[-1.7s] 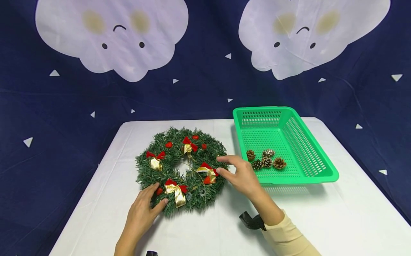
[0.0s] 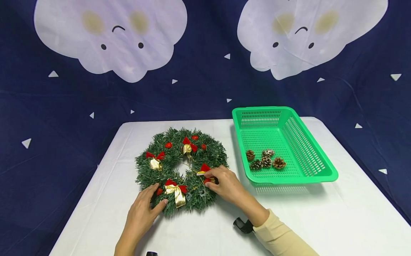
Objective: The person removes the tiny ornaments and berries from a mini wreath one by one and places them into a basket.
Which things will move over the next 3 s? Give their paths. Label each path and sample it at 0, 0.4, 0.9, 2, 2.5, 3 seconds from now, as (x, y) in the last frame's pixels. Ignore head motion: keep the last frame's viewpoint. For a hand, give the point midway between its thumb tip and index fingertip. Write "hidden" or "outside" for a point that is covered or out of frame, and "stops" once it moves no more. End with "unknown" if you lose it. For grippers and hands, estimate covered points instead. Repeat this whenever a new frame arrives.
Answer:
small red berry ornament: (207, 181) (206, 183) (206, 184) (206, 179) (209, 173) (218, 160)
right hand: (205, 181) (205, 184) (205, 184) (206, 179) (208, 172) (218, 160)

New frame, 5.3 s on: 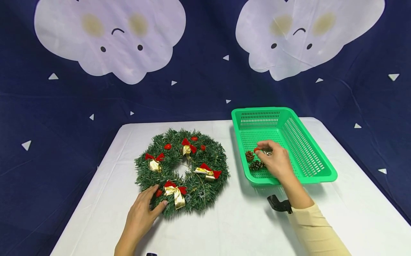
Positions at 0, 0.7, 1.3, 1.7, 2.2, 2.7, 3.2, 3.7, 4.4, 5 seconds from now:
right hand: (258, 148) (263, 149) (263, 146) (248, 146) (228, 152) (202, 165) (173, 181) (161, 189) (155, 194) (156, 193)

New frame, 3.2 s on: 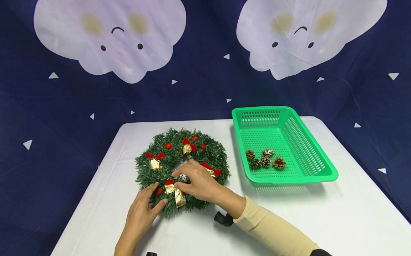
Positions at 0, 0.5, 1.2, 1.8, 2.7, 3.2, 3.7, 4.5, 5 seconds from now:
small red berry ornament: (159, 191) (159, 191) (159, 191) (159, 191) (159, 190) (161, 184) (176, 166) (213, 143) (232, 141)
right hand: (174, 181) (162, 189) (156, 193) (157, 192) (156, 192) (159, 184) (174, 166) (211, 144) (231, 141)

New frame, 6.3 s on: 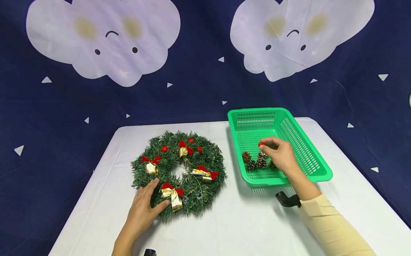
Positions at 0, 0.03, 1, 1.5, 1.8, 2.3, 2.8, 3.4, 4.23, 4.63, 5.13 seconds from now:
small red berry ornament: (261, 144) (261, 144) (269, 149) (271, 162) stops
right hand: (260, 144) (260, 144) (269, 147) (267, 144) (255, 140) (240, 141) (219, 142) (205, 145) (198, 146) stops

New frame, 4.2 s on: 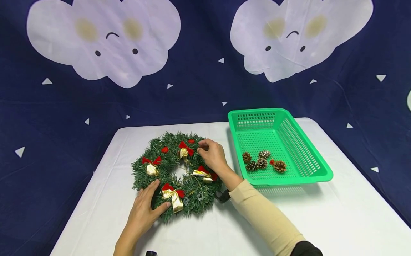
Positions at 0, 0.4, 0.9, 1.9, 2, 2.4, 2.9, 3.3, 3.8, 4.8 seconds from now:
small red berry ornament: (200, 149) (200, 149) (200, 149) (201, 151) (201, 150) (200, 150) (200, 148) (201, 144) (205, 141) (221, 136)
right hand: (198, 147) (199, 146) (199, 147) (200, 150) (200, 150) (199, 149) (199, 147) (200, 143) (204, 140) (222, 135)

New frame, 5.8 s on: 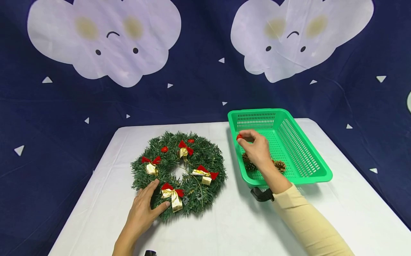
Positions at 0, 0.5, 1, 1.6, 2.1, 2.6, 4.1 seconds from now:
small red berry ornament: (239, 137) (246, 139) (250, 141) (255, 144) (259, 148) (260, 154) (260, 154)
right hand: (239, 136) (246, 138) (251, 140) (255, 142) (259, 146) (260, 147) (220, 138)

